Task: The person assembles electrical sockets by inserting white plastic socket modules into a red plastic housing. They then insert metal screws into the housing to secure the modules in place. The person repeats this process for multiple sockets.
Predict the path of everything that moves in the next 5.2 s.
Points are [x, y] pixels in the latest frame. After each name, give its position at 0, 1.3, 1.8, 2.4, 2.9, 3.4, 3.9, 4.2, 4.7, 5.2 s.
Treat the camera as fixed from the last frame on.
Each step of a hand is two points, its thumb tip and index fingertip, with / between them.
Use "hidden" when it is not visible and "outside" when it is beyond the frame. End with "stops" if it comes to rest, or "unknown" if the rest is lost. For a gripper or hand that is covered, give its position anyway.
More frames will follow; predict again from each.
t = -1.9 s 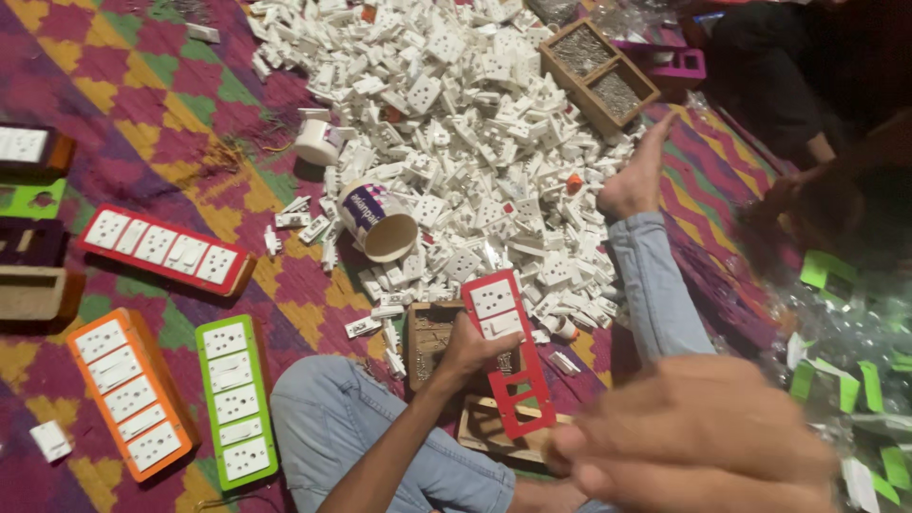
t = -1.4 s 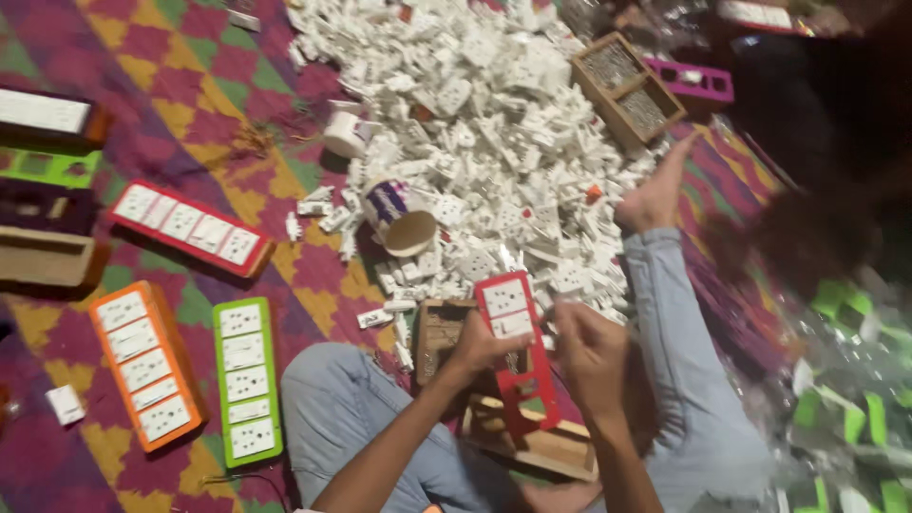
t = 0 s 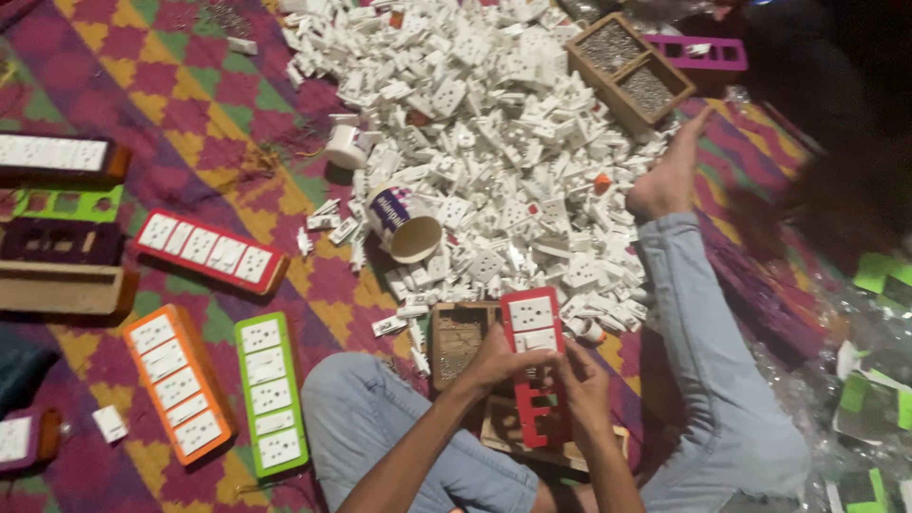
red socket faceplate with white modules: [537, 368] [522, 360] [517, 358] [518, 363] [521, 368] [514, 364] [541, 334] [580, 347] [620, 359] [546, 333]
left hand: [550, 355]/[547, 327] [535, 335]/[535, 326] [530, 333]/[531, 324] [533, 333]/[531, 327] [534, 335]/[530, 328] [526, 334]/[521, 326] [532, 338]/[494, 290] [563, 377]/[568, 324] [565, 392]/[553, 330] [471, 306]/[464, 291]
right hand: [553, 354]/[552, 338] [541, 352]/[538, 328] [535, 348]/[534, 325] [536, 352]/[534, 331] [538, 358]/[538, 334] [534, 356]/[540, 337] [597, 346]/[589, 351] [628, 349]/[622, 345] [633, 338]/[630, 341] [538, 358]/[540, 351]

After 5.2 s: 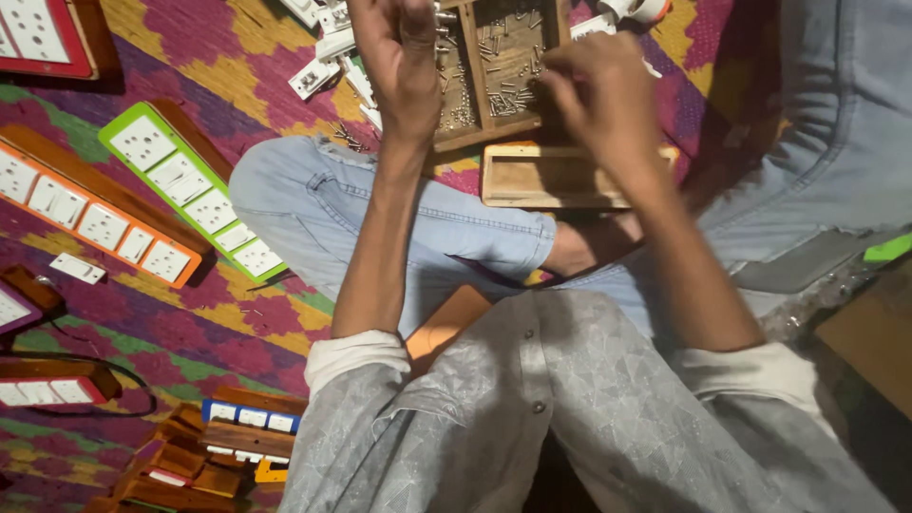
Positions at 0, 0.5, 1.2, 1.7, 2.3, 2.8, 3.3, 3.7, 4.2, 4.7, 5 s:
red socket faceplate with white modules: [560, 39] [438, 16] [527, 15] [545, 18] [551, 6] outside outside outside outside outside outside
left hand: [419, 5]/outside outside outside [501, 18]/[548, 6] [510, 22]/[547, 23] [506, 4]/outside outside outside outside outside outside
right hand: [550, 73]/[553, 58] [536, 73]/[531, 70] [592, 29]/[608, 16] [575, 30]/[585, 6] [569, 25]/[579, 28] [574, 20]/[582, 8] [586, 11]/outside [572, 16]/outside [570, 20]/outside [565, 19]/outside [577, 2]/[580, 10]

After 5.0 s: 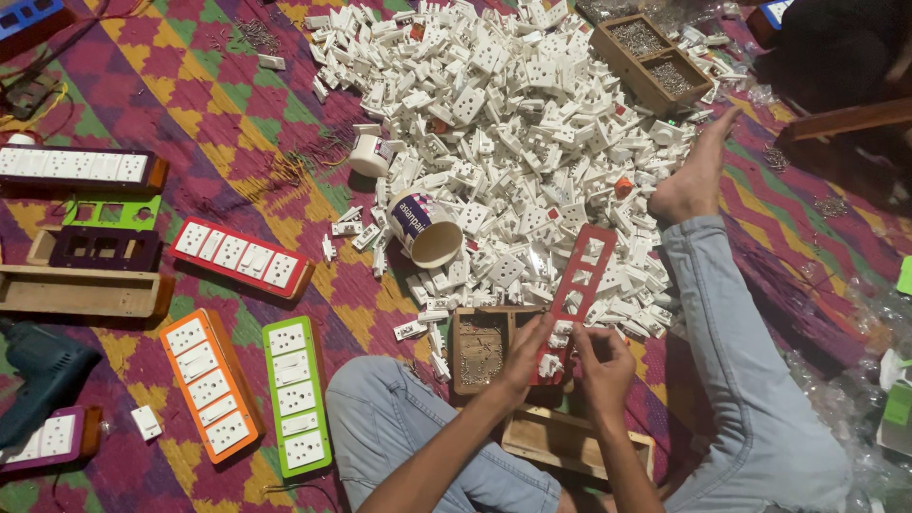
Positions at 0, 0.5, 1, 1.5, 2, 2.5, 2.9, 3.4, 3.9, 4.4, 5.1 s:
red socket faceplate with white modules: [573, 304] [554, 305] [548, 301] [553, 302] [553, 304] [551, 303] [554, 301] [553, 303] [583, 314] [548, 334] [491, 328]
left hand: [546, 315]/[569, 316] [526, 307]/[563, 310] [519, 304]/[560, 305] [522, 306]/[564, 310] [522, 309]/[561, 311] [522, 308]/[561, 311] [524, 306]/[562, 306] [524, 307]/[565, 311] [546, 321]/[547, 307] [558, 340]/[557, 320] [484, 299]/[480, 294]
right hand: [578, 329]/[580, 334] [572, 333]/[570, 321] [558, 337]/[566, 326] [563, 338]/[570, 329] [563, 342]/[572, 325] [562, 340]/[565, 332] [564, 338]/[597, 313] [564, 340]/[570, 331] [585, 341]/[592, 323] [565, 350]/[569, 331] [537, 379]/[538, 366]

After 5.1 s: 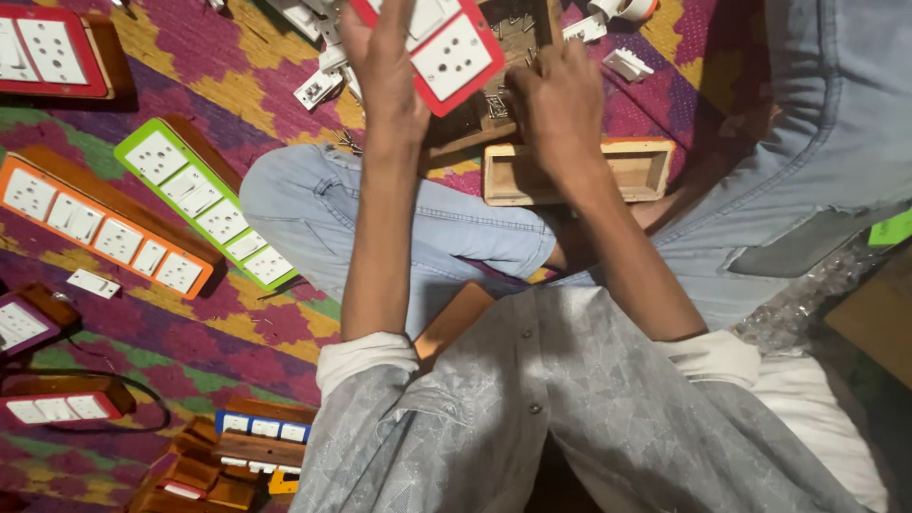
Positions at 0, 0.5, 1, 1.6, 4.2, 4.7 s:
red socket faceplate with white modules: [428, 36] [451, 16] [471, 18] [497, 31] hidden outside
small metal screw: hidden hidden [565, 13] [537, 29] hidden hidden
left hand: outside outside [487, 10]/outside [522, 32]/outside [414, 11]/outside [346, 23]/outside
right hand: [515, 94]/[514, 74] [507, 74]/[502, 44] [553, 27]/[565, 20] [540, 42]/[551, 34] [441, 91]/[443, 74] [450, 107]/[456, 82]

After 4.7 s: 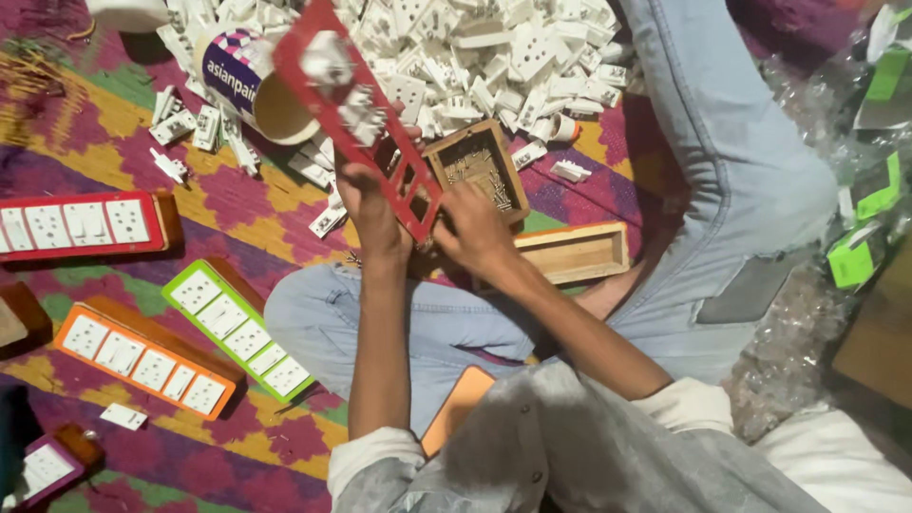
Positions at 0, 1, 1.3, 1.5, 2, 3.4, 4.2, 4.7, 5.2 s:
red socket faceplate with white modules: [359, 121] [473, 148] [478, 151] [478, 157] [479, 156] [487, 157] [482, 156] [486, 157] [492, 158]
left hand: [351, 172]/[366, 116] [440, 169]/[478, 140] [441, 168]/[480, 148] [441, 167]/[479, 150] [445, 168]/[478, 147] [447, 173]/[500, 157] [446, 171]/[496, 154] [449, 173]/[494, 154] [460, 176]/[495, 141]
right hand: [438, 221]/[440, 201] [508, 156]/[510, 144] [512, 153]/[516, 139] [511, 152]/[515, 138] [508, 156]/[511, 142] [531, 159]/[524, 139] [521, 167]/[519, 150] stops

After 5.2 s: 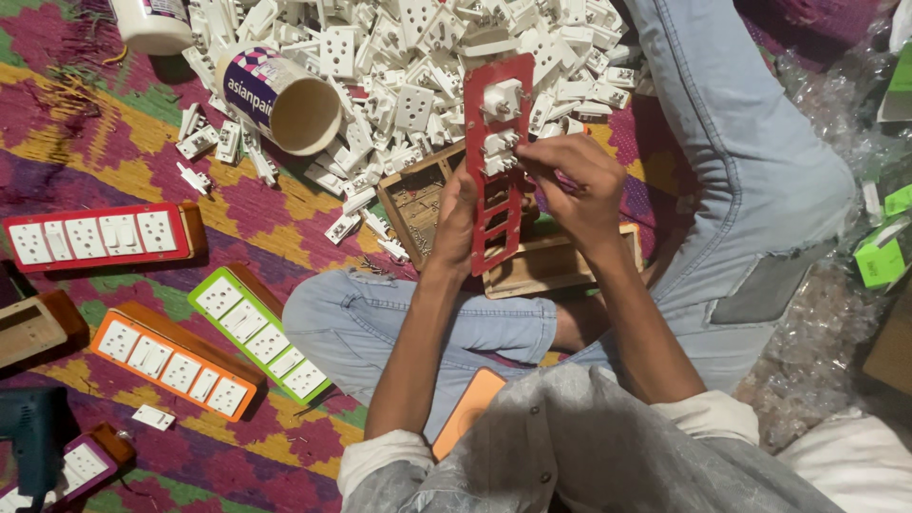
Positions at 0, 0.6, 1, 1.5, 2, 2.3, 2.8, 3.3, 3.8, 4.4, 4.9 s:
red socket faceplate with white modules: [497, 162] [504, 167] [492, 166] [471, 160] [466, 160] [467, 160] [470, 164] [474, 170] stops
left hand: [465, 181]/[501, 145] [459, 180]/[515, 163] [443, 176]/[510, 165] [423, 177]/[487, 150] [420, 179]/[478, 149] [422, 177]/[484, 150] [421, 173]/[472, 153] [428, 172]/[477, 152] stops
right hand: [532, 169]/[526, 149] [525, 168]/[537, 156] [508, 176]/[522, 132] [500, 176]/[514, 152] [495, 184]/[512, 151] [490, 186]/[504, 163] [494, 178]/[506, 143] stops

